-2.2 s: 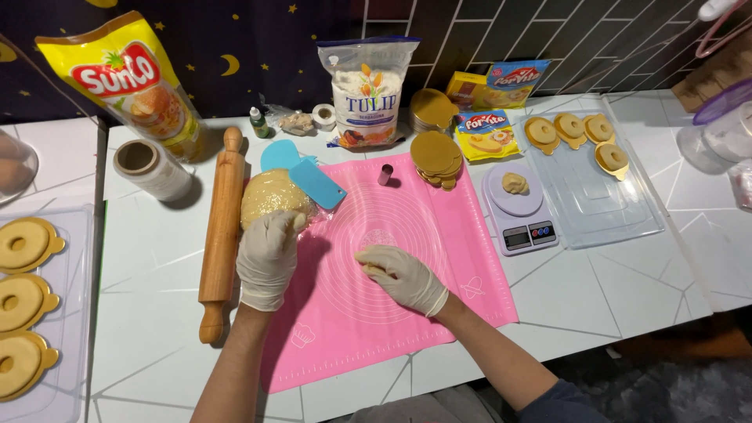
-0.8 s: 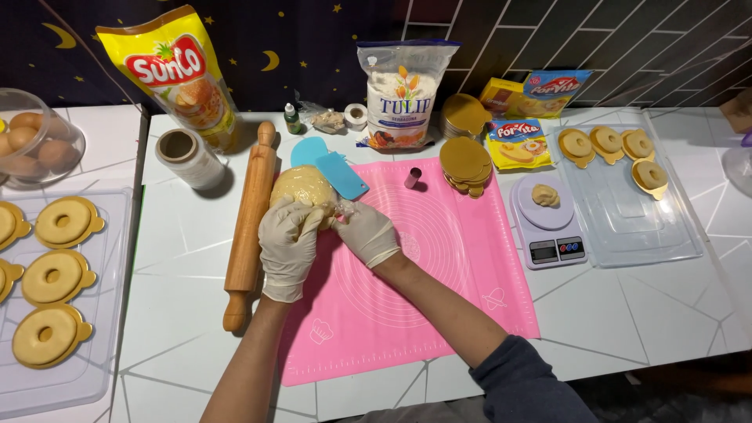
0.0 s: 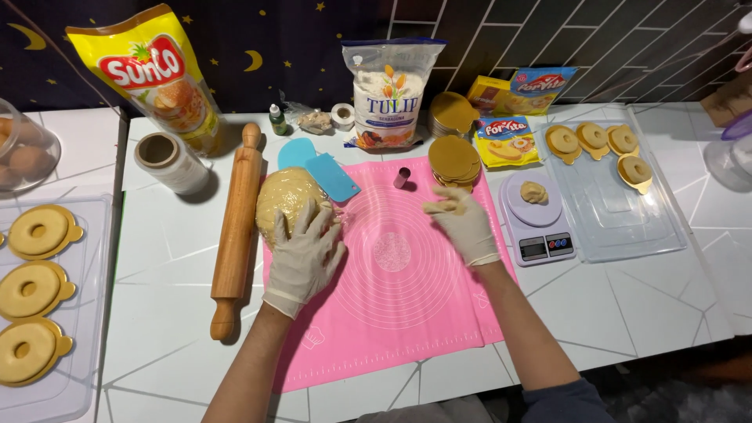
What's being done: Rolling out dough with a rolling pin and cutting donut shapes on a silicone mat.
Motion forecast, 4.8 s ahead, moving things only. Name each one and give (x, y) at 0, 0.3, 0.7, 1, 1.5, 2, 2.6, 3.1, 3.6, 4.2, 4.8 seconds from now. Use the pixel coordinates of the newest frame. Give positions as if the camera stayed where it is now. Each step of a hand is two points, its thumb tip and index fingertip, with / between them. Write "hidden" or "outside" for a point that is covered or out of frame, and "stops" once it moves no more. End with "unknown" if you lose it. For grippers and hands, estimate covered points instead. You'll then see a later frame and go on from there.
small piece of dough: (533, 193) (533, 193) (533, 193) (533, 193) (533, 193) (533, 193) (526, 192) (538, 190) (396, 251) stops
left hand: (341, 241)/(338, 228) (355, 249)/(338, 230) (346, 237)/(336, 231) (341, 234)/(336, 221) (331, 234)/(335, 218) (338, 234)/(344, 221) (325, 231)/(326, 216) (333, 230)/(335, 218) (384, 268)/(376, 231) (396, 266)/(391, 232) (393, 255)/(389, 234)
right hand: (420, 208)/(432, 188) (528, 177)/(533, 169) (559, 179)/(559, 173) (428, 252)/(424, 245) (403, 266)/(398, 257) (444, 255)/(451, 213) (506, 196)/(529, 172) (537, 179)/(538, 176) (397, 240)/(397, 229) (406, 251)/(401, 244) (449, 268)/(431, 284)

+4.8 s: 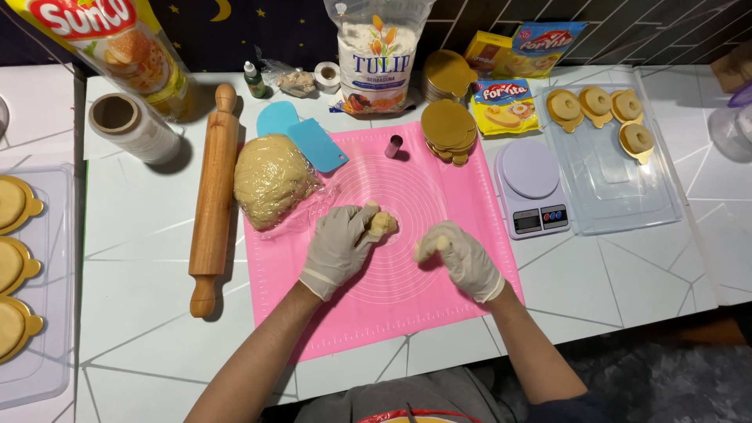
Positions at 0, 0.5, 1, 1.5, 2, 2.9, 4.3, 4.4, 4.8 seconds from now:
wooden rolling pin: (215, 196) (215, 196) (215, 196) (215, 196) (214, 201) (352, 191) (397, 212) (397, 212) (401, 231)
left hand: (383, 229)/(378, 207) (372, 238)/(368, 225) (384, 245)/(388, 204) (391, 251)/(398, 213) (258, 191)/(183, 183) (345, 229)/(323, 176) (366, 235)/(359, 194) (360, 231)/(358, 197) (365, 248)/(364, 213)
right hand: (441, 244)/(422, 260) (372, 247)/(378, 211) (380, 234)/(375, 215) (384, 144)/(379, 138) (428, 130)/(425, 121) (451, 121)/(440, 100) (382, 199)/(396, 204) (383, 199)/(397, 204) (391, 232)/(389, 200)

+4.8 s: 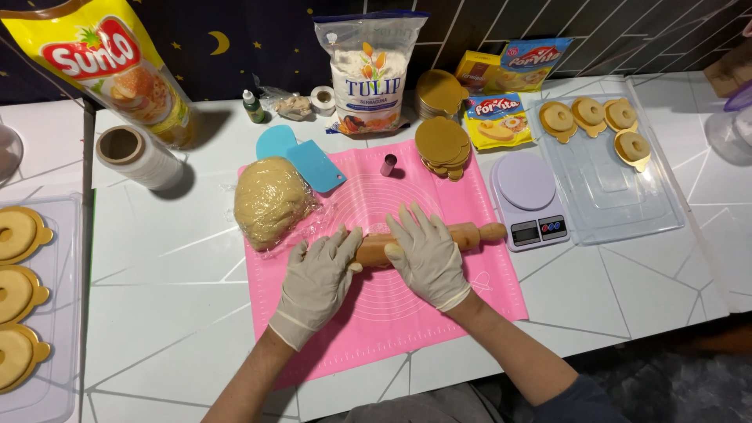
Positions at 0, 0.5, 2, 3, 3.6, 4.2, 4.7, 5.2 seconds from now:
wooden rolling pin: (397, 247) (396, 246) (395, 204) (386, 236) (389, 249) (395, 271) (392, 265) (377, 226)
left hand: (362, 265)/(360, 230) (360, 261)/(357, 229) (405, 295)/(386, 243) (340, 243)/(340, 211) (340, 266)/(347, 232) (333, 288)/(344, 257) (345, 288)/(339, 250) (335, 223)/(331, 183)
right hand: (387, 249)/(385, 216) (388, 243)/(388, 217) (406, 228)/(414, 182) (396, 211)/(401, 192) (404, 237)/(403, 208) (404, 272)/(415, 243) (405, 283)/(408, 239) (394, 212)/(392, 197)

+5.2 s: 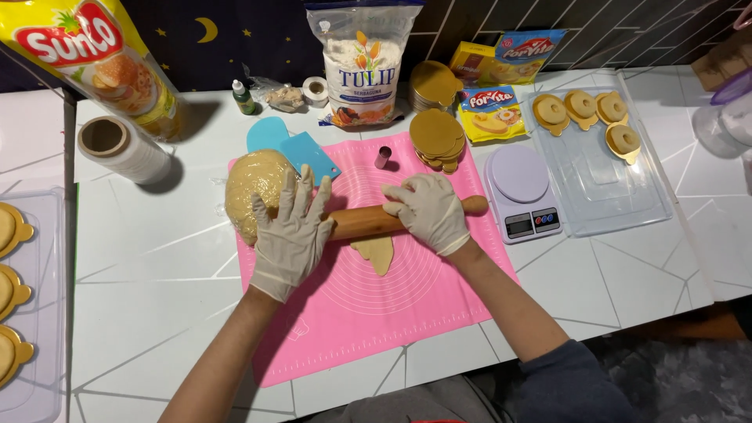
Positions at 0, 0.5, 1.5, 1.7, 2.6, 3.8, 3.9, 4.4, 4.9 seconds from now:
wooden rolling pin: (374, 220) (375, 208) (384, 243) (381, 232) (384, 245) (374, 225) (373, 216) (374, 202) (381, 224)
left hand: (331, 216)/(327, 176) (325, 196)/(322, 159) (336, 264)/(334, 229) (334, 244)/(331, 210) (317, 267)/(333, 231) (336, 230)/(328, 203) (331, 212)/(327, 188) (347, 210)/(321, 190) (356, 246)/(335, 217)
right hand: (390, 206)/(387, 190) (392, 178)/(397, 183) (401, 234)/(404, 208) (395, 210)/(395, 192) (404, 220)/(404, 219) (398, 222)/(394, 196) (397, 207)/(391, 185) (390, 169)/(399, 173) (403, 208)/(398, 194)

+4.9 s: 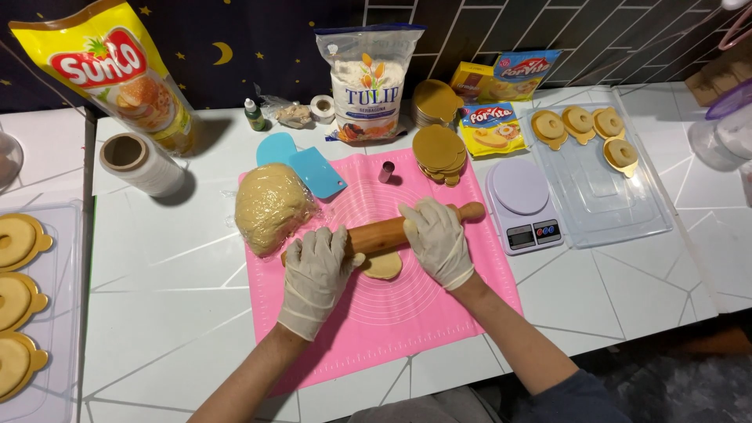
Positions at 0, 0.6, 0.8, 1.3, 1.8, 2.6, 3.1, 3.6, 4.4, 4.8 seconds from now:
wooden rolling pin: (385, 235) (392, 259) (390, 254) (392, 265) (401, 295) (280, 208) (271, 217) (304, 227) (360, 239) (431, 248)
left hand: (361, 256)/(341, 228) (364, 274)/(344, 252) (358, 263)/(347, 236) (354, 276)/(350, 246) (376, 318)/(355, 304) (301, 240)/(277, 236) (293, 239)/(266, 239) (326, 248)/(297, 238) (367, 266)/(343, 240) (328, 218)/(272, 154)
right hand: (406, 220)/(401, 206) (419, 250)/(421, 245) (422, 236)/(413, 213) (419, 256)/(417, 233) (435, 298)/(422, 269) (439, 231)/(452, 202) (436, 227)/(458, 200) (395, 227)/(397, 201) (359, 238)/(358, 200) (438, 219)/(405, 200)

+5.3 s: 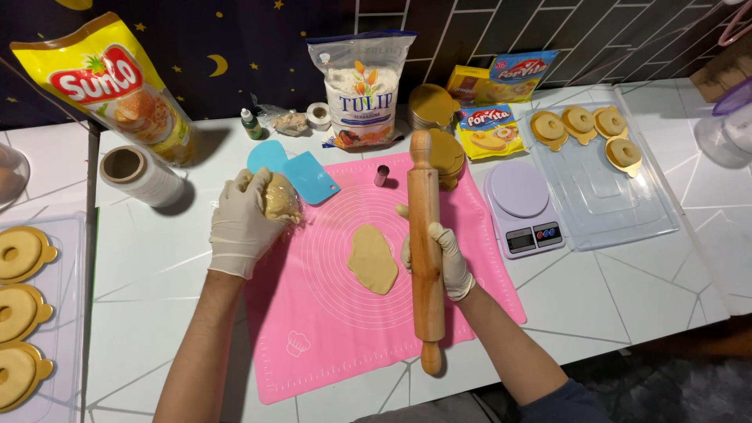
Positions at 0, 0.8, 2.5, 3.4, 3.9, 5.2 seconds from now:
wooden rolling pin: (425, 254) (448, 253) (394, 244) (385, 235) (388, 243) (395, 288)
left hand: (292, 217)/(271, 169) (309, 227)/(265, 175) (320, 251)/(305, 220) (340, 246)/(335, 215) (340, 255)/(335, 222) (355, 320)/(342, 289)
right hand: (432, 223)/(398, 207) (449, 218)/(418, 215) (378, 265)/(379, 224) (382, 220)/(384, 208) (385, 229)/(388, 214) (402, 298)/(408, 275)

